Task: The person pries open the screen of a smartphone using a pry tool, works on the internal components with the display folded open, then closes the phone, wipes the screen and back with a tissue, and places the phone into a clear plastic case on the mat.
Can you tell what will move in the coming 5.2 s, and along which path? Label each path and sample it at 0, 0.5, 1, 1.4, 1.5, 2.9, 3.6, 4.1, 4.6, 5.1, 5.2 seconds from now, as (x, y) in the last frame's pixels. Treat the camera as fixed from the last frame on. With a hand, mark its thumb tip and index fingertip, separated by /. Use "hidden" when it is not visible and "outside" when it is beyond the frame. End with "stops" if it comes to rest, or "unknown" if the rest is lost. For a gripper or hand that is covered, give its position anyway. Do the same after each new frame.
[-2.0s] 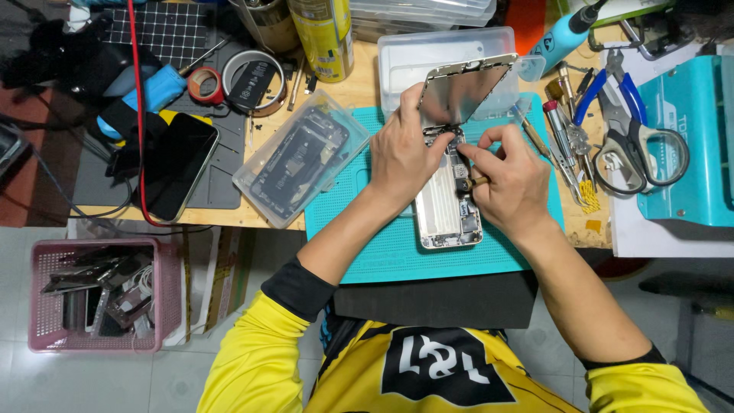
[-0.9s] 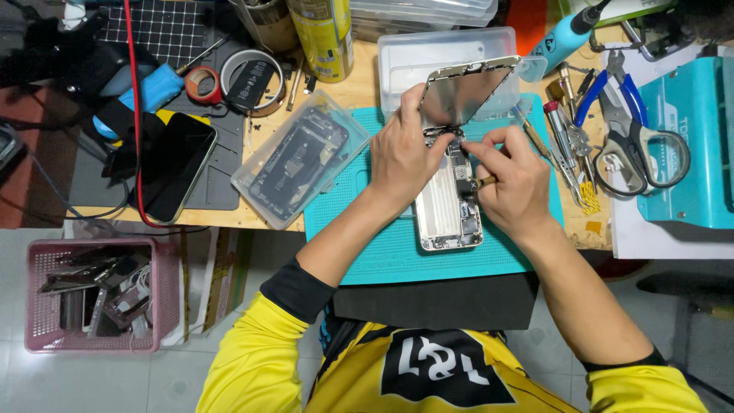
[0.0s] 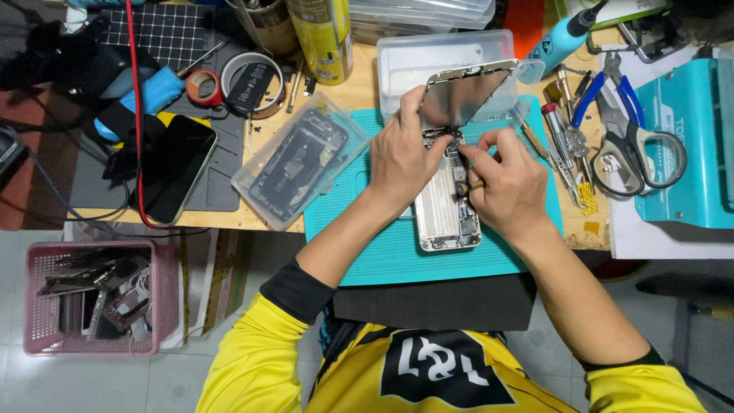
small brass-colored screwdriver: (473, 187) (476, 185) (471, 187) (471, 188) (470, 188) (471, 187) (611, 137) (548, 167) (549, 163) stops
left hand: (449, 140)/(420, 85) (449, 140)/(420, 85) (450, 141)/(420, 86) (450, 141)/(421, 86) (450, 141)/(420, 86) (449, 141)/(422, 86) (448, 141)/(414, 85) (447, 141)/(411, 86) (435, 128)/(422, 102) (426, 127)/(418, 119) (430, 126)/(426, 122)
right hand: (479, 163)/(464, 149) (482, 161)/(465, 148) (474, 165)/(461, 150) (474, 164)/(461, 149) (475, 164)/(460, 149) (472, 161)/(465, 157) (576, 135)/(578, 141) (546, 170)/(549, 162) (478, 176)/(467, 148) (487, 184)/(468, 162) (490, 183)/(473, 166)

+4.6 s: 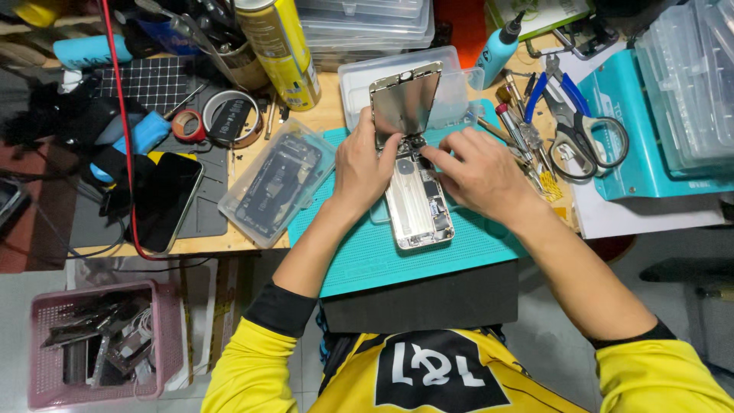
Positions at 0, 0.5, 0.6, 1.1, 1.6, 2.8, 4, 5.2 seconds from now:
white smartphone: (414, 168) (410, 161) (413, 160) (407, 171) (403, 178) (402, 195) (408, 195) (403, 191)
left hand: (397, 137)/(382, 115) (389, 136)/(381, 130) (391, 135)/(387, 132) (371, 130)/(383, 114) (369, 136)/(383, 120) (373, 143)/(390, 124) (375, 143)/(389, 126) (372, 146)/(384, 128)
right hand: (440, 174)/(424, 149) (448, 180)/(426, 161) (449, 179)/(429, 164) (427, 167)/(440, 129) (437, 171)/(429, 141) (437, 189)/(431, 171) (440, 185)/(427, 175) (441, 175)/(436, 159)

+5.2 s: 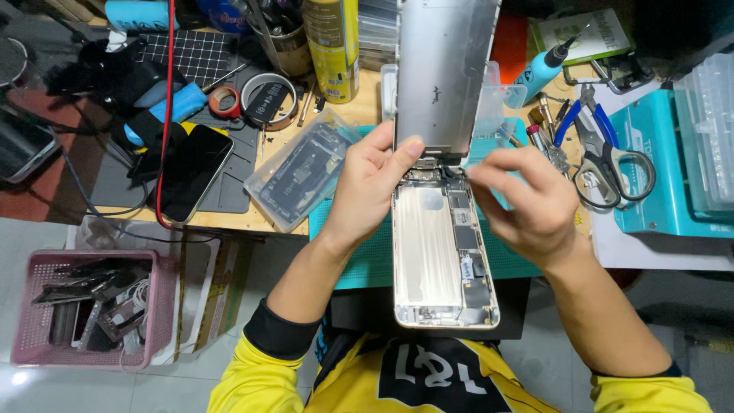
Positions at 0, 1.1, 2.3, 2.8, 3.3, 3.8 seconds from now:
white smartphone: (439, 193) (497, 175) (465, 173) (448, 172) stops
left hand: (417, 144)/(429, 129) (465, 147)/(474, 122) (436, 143)/(435, 128) (419, 143)/(414, 137) stops
right hand: (478, 182)/(478, 166) (503, 158)/(491, 152) (474, 156)/(466, 152) (458, 157)/(452, 153) (459, 158)/(454, 154) (465, 157)/(457, 154)

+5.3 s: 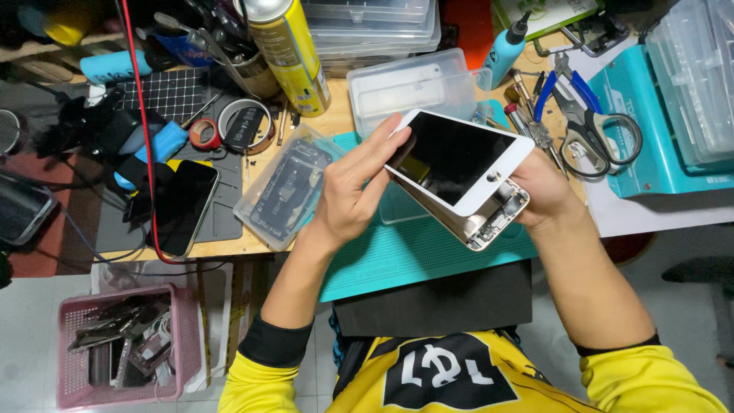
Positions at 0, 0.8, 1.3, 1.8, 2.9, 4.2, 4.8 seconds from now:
white smartphone: (459, 170) (449, 181) (405, 161) (396, 150) (410, 174) (439, 187) (441, 209)
left hand: (383, 168)/(403, 131) (387, 177)/(390, 148) (331, 169)/(348, 147) (346, 177)/(354, 146) (380, 180)/(396, 168) (392, 178)/(382, 161) (422, 214)/(402, 197)
right hand: (486, 149)/(460, 143) (468, 145)/(435, 146) (460, 114)/(417, 127) (434, 174)/(422, 112) (439, 192)/(439, 136) (510, 209)/(488, 184) (498, 222)/(482, 206)

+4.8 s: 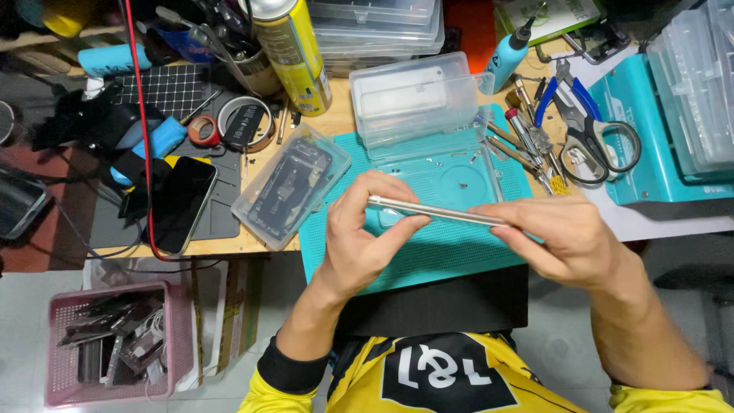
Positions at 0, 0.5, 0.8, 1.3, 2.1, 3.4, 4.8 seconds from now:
white smartphone: (442, 212) (415, 181) (418, 148) (463, 176) (438, 171) (416, 178) (442, 172)
left hand: (423, 217)/(403, 199) (423, 184)/(398, 174) (383, 154)/(363, 147) (435, 183)/(444, 165) (440, 180)/(434, 153) (419, 186)/(396, 171) (431, 174)/(435, 163)
right hand: (498, 226)/(483, 210) (442, 186)/(437, 176) (468, 158)/(463, 139) (482, 182)/(476, 166) (455, 177)/(451, 161) (454, 187)/(460, 172) (470, 174)/(462, 162)

